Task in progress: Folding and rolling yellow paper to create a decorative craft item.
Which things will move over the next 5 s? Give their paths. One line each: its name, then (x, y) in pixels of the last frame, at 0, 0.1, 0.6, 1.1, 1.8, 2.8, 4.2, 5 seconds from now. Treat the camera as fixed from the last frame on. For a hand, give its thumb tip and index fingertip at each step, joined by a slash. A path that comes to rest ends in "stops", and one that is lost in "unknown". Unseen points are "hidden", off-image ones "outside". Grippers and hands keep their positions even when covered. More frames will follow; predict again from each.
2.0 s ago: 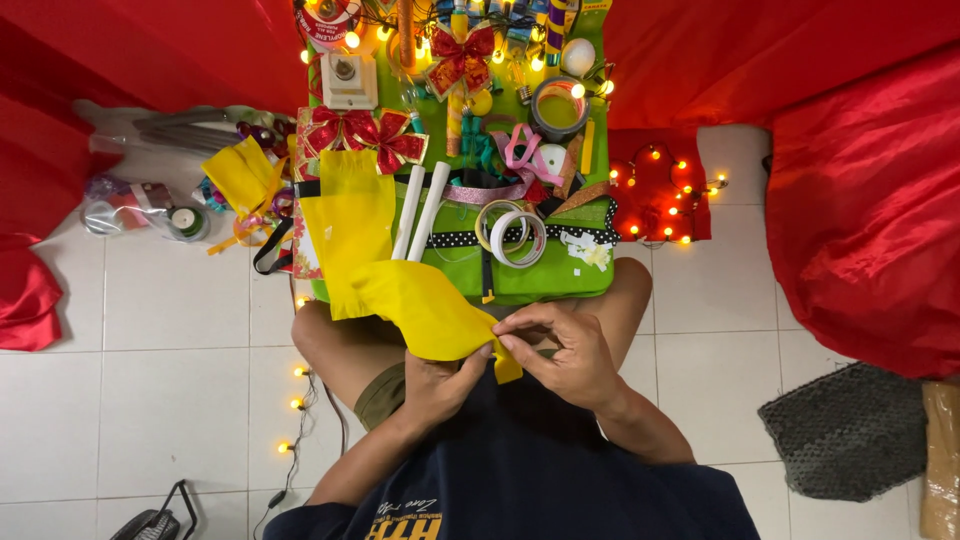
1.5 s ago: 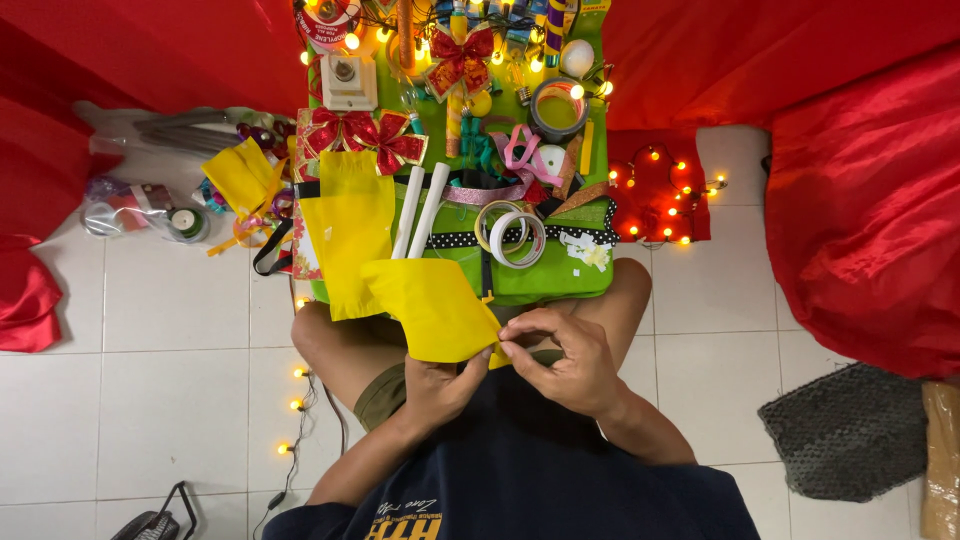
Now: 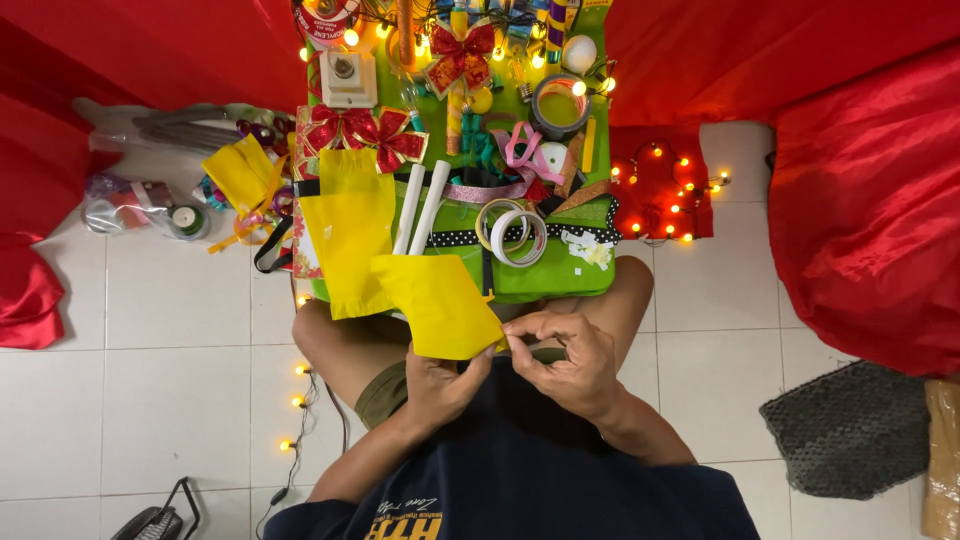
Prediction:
yellow paper sheet with a pointed end: (441, 306) (442, 306) (462, 295) (444, 301) (447, 302) (449, 304) (441, 313) (444, 305)
right hand: (509, 337)/(538, 337) (509, 337)/(535, 333) (523, 318)/(545, 325) (503, 332)/(519, 322) (508, 331)/(516, 321) (509, 327)/(513, 321) (510, 323)/(530, 331) (524, 321)/(540, 318)

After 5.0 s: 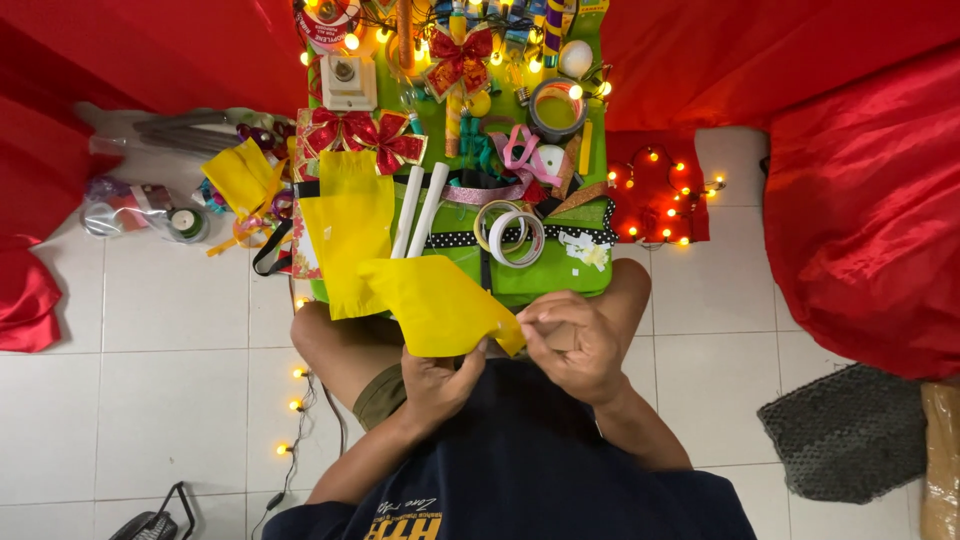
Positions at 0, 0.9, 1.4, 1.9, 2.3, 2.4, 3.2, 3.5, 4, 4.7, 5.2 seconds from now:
yellow paper sheet with a pointed end: (442, 306) (443, 298) (454, 289) (481, 301) (505, 316) (506, 313) (493, 313) (487, 303) (491, 314) (506, 353) (510, 354)
small white scrap of tape backing: hidden hidden hidden (496, 338) (493, 326) (496, 321) (493, 316) (491, 317) (495, 323) hidden hidden
left hand: (485, 345)/(478, 325) (479, 347)/(470, 317) (479, 339)/(473, 316) (480, 331)/(471, 315) (489, 340)/(475, 315) (503, 353)/(482, 315) (492, 338)/(480, 326) stops
right hand: (522, 322)/(538, 319) (509, 318)/(510, 322) (506, 335)/(513, 325) (512, 317)/(516, 267) (518, 332)/(522, 296) (521, 326)/(526, 295) (499, 338)/(502, 330) (500, 331)/(507, 324) (495, 354)/(513, 308) (505, 348)/(515, 314) (506, 353)/(518, 322)

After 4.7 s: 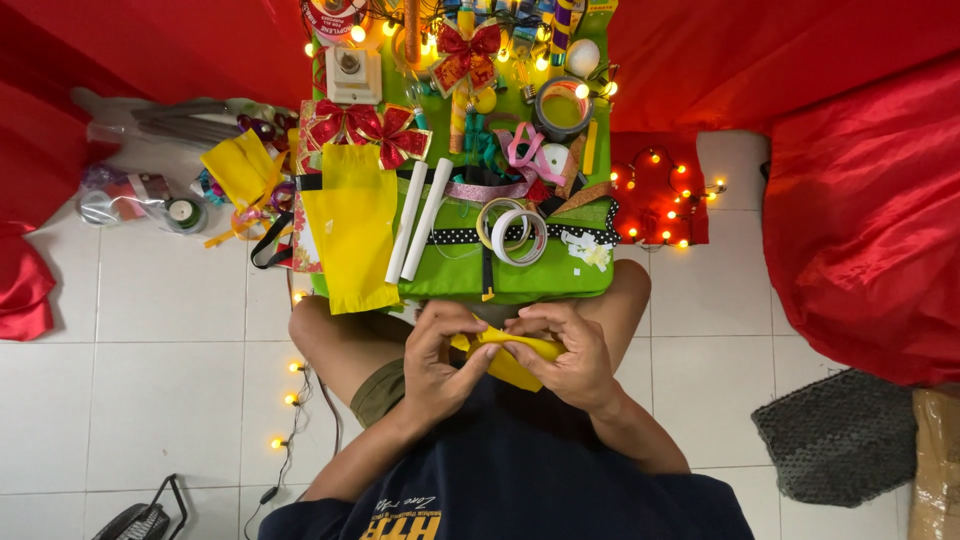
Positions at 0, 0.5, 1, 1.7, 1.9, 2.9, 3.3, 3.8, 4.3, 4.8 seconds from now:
yellow paper sheet with a pointed end: (510, 351) (514, 352) (522, 355) (510, 350) (505, 348) (507, 329) (498, 348) (479, 338) (493, 335) (493, 308)
left hand: (493, 341)/(484, 325) (494, 342)/(492, 336) (493, 340)/(494, 338) (496, 340)/(498, 337) (496, 340)/(500, 336) (495, 331)/(501, 331) (496, 331)/(503, 336) (500, 349)/(506, 352) (489, 329)/(492, 336) (487, 321)/(466, 282)
right hand: (508, 346)/(519, 312) (509, 351)/(522, 320) (510, 349)/(524, 323) (522, 335)/(523, 315) (519, 337)/(512, 319) (507, 333)/(530, 335) (511, 335)/(543, 336) (517, 347)/(542, 316) (522, 327)/(531, 307) (506, 326)/(508, 307)

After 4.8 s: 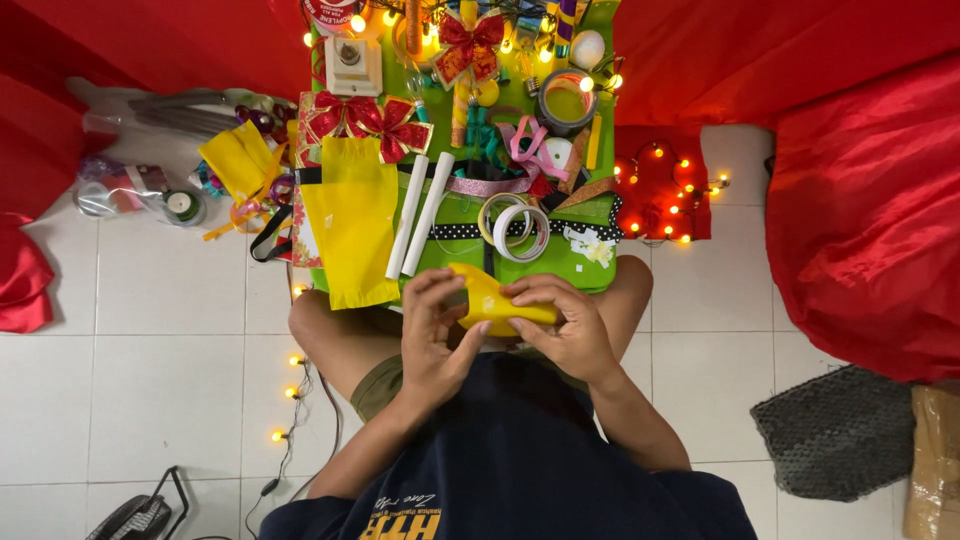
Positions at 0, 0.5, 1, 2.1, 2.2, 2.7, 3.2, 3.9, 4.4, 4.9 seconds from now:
yellow paper sheet with a pointed end: (495, 305) (494, 308) (494, 288) (492, 286) (492, 286) (485, 281) (483, 277) (487, 269) (493, 278) (496, 286)
small white scrap of tape backing: (486, 303) (489, 302) (497, 303) (502, 309) (503, 307) (494, 302) (495, 303) (508, 301) (518, 299) (556, 280)
left hand: (489, 318)/(468, 278) (484, 319)/(479, 315) (489, 323)/(491, 321) (487, 316)/(495, 322) (486, 317)/(493, 321) (482, 316)/(485, 317) (481, 318)/(485, 317) (488, 316)/(492, 319) (490, 317)/(494, 318) (484, 311)/(482, 312)
right hand: (508, 322)/(510, 303) (505, 314)/(513, 291) (498, 314)/(506, 307) (507, 321)/(539, 314) (507, 320)/(534, 305) (500, 324)/(511, 303) (501, 315)/(500, 307) (517, 305)/(510, 303) (526, 295)/(522, 294) (570, 275)/(565, 269)

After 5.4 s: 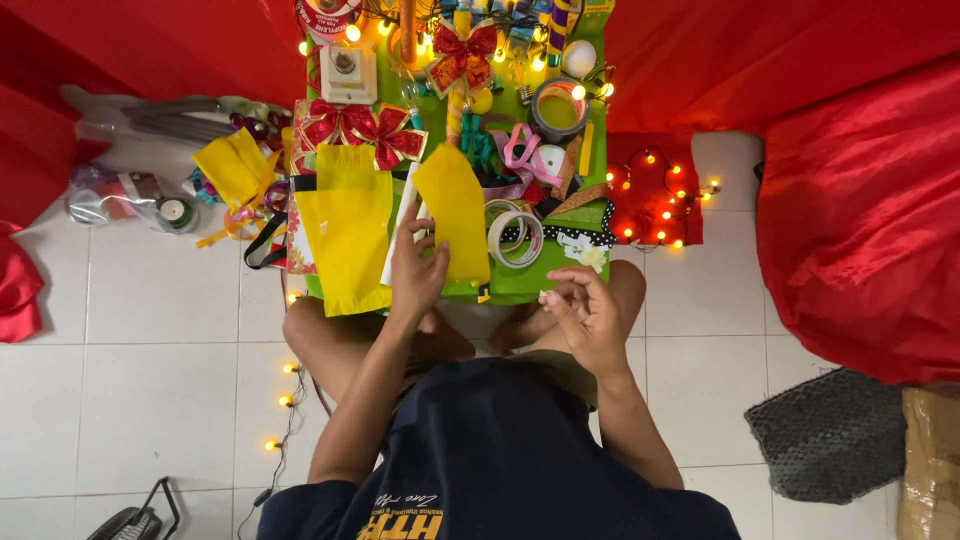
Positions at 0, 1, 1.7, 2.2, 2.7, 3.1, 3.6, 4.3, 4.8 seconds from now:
small white scrap of tape backing: (543, 297) hidden hidden hidden hidden hidden hidden (509, 320) (582, 270)
left hand: (441, 244)/(431, 225) (494, 320)/(505, 314) (495, 316)/(505, 312) (488, 314)/(489, 292) (481, 305)/(479, 290) (475, 302)/(479, 293) (497, 321)/(489, 316) (509, 320)/(516, 325) (502, 306)/(511, 301)
right hand: (551, 293)/(552, 274) (521, 334)/(528, 283) (512, 356)/(499, 332) (508, 364)/(497, 345) (504, 363)/(496, 343) (504, 363)/(497, 342) (511, 340)/(510, 312) (517, 329)/(517, 319) (583, 268)/(591, 266)

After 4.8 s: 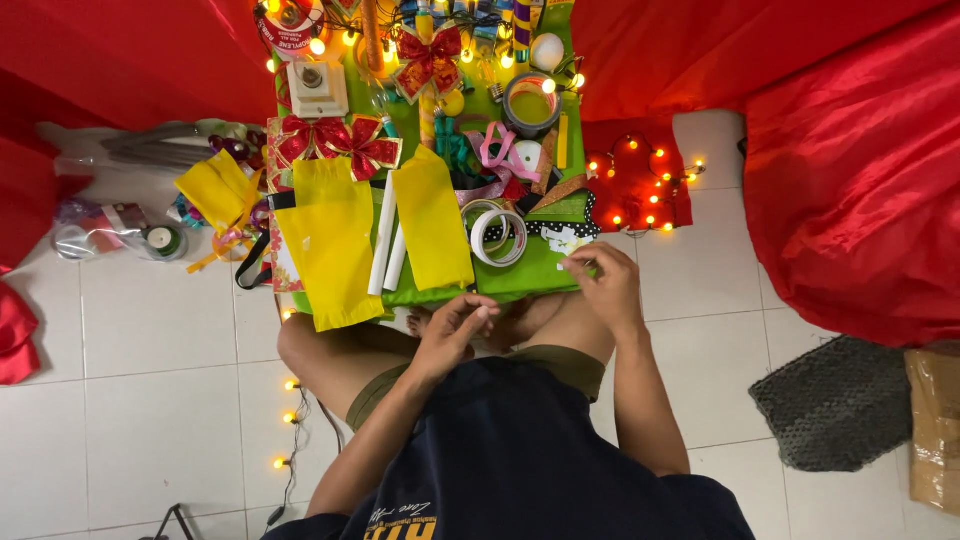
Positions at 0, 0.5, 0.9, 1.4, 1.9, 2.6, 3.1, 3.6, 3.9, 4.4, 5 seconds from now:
yellow paper sheet with a pointed end: (430, 220) (430, 220) (430, 220) (430, 220) (430, 220) (430, 220) (430, 220) (430, 220) (430, 220) (427, 222) (478, 275)
small white scrap of tape backing: (561, 266) (583, 243) (580, 244) (588, 244) (588, 242) (588, 242) (592, 246) (590, 243) (590, 245) (557, 268) hidden
left hand: (485, 310)/(495, 303) (479, 307)/(488, 301) (472, 303)/(482, 299) (469, 302)/(479, 298) (469, 302)/(479, 297) (471, 302)/(479, 298) (471, 301)/(480, 297) (472, 301)/(480, 297) (452, 285)/(456, 276) (422, 220)/(406, 201) (445, 317)/(440, 284)
right hand: (562, 264)/(569, 261) (582, 246)/(580, 240) (579, 248)/(581, 236) (592, 248)/(588, 232) (589, 247)/(600, 236) (587, 247)/(601, 236) (591, 251)/(595, 239) (586, 247)/(595, 240) (588, 247)/(594, 240) (556, 269)/(559, 260) (478, 321)/(488, 279)

